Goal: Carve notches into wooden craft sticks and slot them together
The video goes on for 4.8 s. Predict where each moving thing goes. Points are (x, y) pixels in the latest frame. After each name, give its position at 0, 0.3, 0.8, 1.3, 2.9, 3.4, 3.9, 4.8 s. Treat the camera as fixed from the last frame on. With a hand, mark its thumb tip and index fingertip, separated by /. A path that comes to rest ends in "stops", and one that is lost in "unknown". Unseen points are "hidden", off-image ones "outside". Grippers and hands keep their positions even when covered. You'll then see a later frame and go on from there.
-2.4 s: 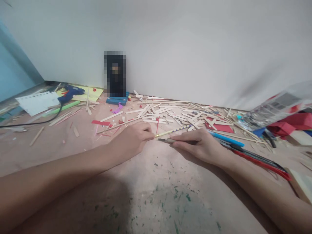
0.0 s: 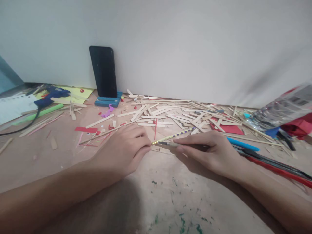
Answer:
wooden-handled carving knife: (186, 146) (186, 146) (186, 152) (185, 153) hidden (200, 131) (197, 142) (189, 142)
notched wooden craft stick: (160, 151) (160, 152) (157, 152) (156, 151) (158, 153) (160, 162) stops
left hand: (149, 145)/(149, 151) (149, 145)/(150, 150) (149, 144)/(149, 150) (149, 145)/(148, 151) (152, 153)/(151, 160) (151, 156)/(152, 164) (152, 157)/(154, 165) (151, 158)/(151, 167)
right hand: (176, 147)/(170, 146) (178, 147)/(173, 145) (177, 151)/(180, 158) (177, 151)/(178, 160) unknown

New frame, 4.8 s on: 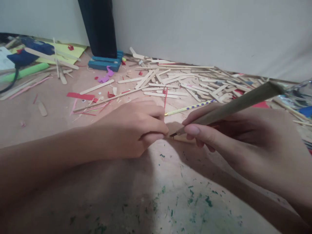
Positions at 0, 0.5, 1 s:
wooden-handled carving knife: (227, 110) (238, 114) hidden
right hand: (182, 126)/(182, 132) (185, 136)/(188, 133) unknown

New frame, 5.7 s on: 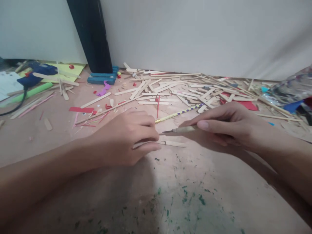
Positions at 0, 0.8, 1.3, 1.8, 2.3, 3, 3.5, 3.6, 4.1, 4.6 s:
wooden-handled carving knife: (200, 127) (199, 125) (197, 131) (199, 127) (219, 112) (206, 177) stops
notched wooden craft stick: (162, 143) (161, 138) (160, 139) (161, 139) (169, 157) (171, 163) (160, 157) (170, 136) (162, 115) (161, 112)
notched wooden craft stick: hidden hidden hidden hidden hidden hidden (228, 129) (228, 156) (183, 185) (198, 86)
left hand: (159, 142)/(157, 145) (156, 134)/(157, 138) (156, 134)/(156, 139) (156, 134)/(157, 139) (156, 149)/(156, 157) (161, 150)/(160, 159) (160, 139)/(160, 147) (157, 134)/(165, 137) (166, 125)/(165, 116) (168, 123)/(158, 128)
right hand: (194, 124)/(184, 128) (194, 128)/(186, 126) (188, 133)/(183, 131) (192, 128)/(186, 126) (210, 114)/(202, 116) (234, 127)/(229, 128) (235, 130)/(233, 133) (232, 127)/(232, 133) (201, 178)/(191, 175) (213, 97)/(200, 101)

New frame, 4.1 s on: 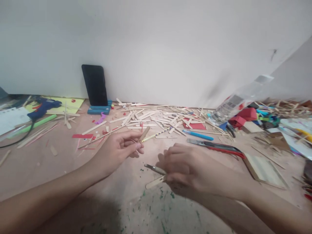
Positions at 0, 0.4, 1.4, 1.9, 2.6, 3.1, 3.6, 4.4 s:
notched wooden craft stick: (157, 182) (155, 123) (147, 126) (152, 124) (152, 124) (151, 128) (140, 137) (142, 138)
left hand: (145, 143)/(145, 137) (145, 142)/(141, 145) (145, 145)/(141, 141) (145, 142)/(141, 139) (144, 142)/(139, 143) (144, 144)/(141, 146) (145, 143)/(142, 144) (145, 147)/(143, 147)
right hand: (167, 175)/(162, 175) (160, 130)/(158, 130) (155, 128)/(150, 125) (155, 127)/(152, 123) (154, 129)/(152, 125) (152, 131)/(151, 128) (142, 139)/(144, 141) (144, 139)/(148, 145)

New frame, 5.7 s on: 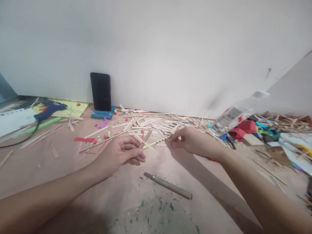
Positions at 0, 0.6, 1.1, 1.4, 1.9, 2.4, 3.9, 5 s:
notched wooden craft stick: (146, 138) (143, 134) (138, 137) (137, 138) (136, 140) (136, 135) (136, 140) (136, 140)
notched wooden craft stick: (145, 144) (145, 139) (142, 137) (140, 138) (140, 139) (144, 136) (140, 136) (140, 136)
notched wooden craft stick: (170, 140) (161, 137) (154, 142) (153, 143) (153, 143) (157, 136) (152, 143) (152, 143)
left hand: (145, 149)/(139, 149) (143, 143)/(138, 145) (141, 140)/(138, 145) (141, 141)/(138, 145) (140, 142)/(137, 145) (139, 137)/(134, 143) stops
right hand: (177, 144)/(173, 146) (159, 141)/(160, 144) (152, 147)/(152, 148) (152, 147)/(151, 149) (152, 147)/(151, 145) (155, 138)/(157, 140) (153, 143)/(154, 142) (154, 142)/(153, 143)

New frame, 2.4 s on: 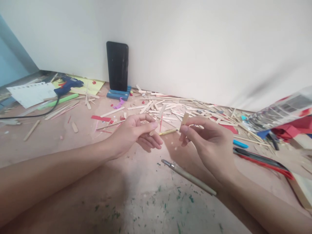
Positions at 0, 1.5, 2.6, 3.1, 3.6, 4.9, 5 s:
notched wooden craft stick: (158, 120) (158, 124) (157, 125) (158, 125) (159, 125) (170, 148) (169, 149)
notched wooden craft stick: (168, 122) (162, 121) (162, 121) (163, 121) (165, 121) (166, 147) (165, 148)
notched wooden craft stick: (184, 122) (177, 130) (177, 130) (178, 130) (177, 128) (176, 132) (175, 132)
left hand: (162, 122)/(155, 128) (164, 124)/(158, 128) (163, 124)/(157, 128) (164, 125)/(158, 128) (165, 125)/(158, 129) (163, 140)/(161, 149) (164, 140)/(161, 149)
right hand: (181, 125)/(184, 127) (179, 130)/(180, 130) (179, 129)/(179, 130) (180, 129)/(180, 130) (182, 134)/(179, 128) (178, 133)/(173, 132) (178, 132)/(173, 133)

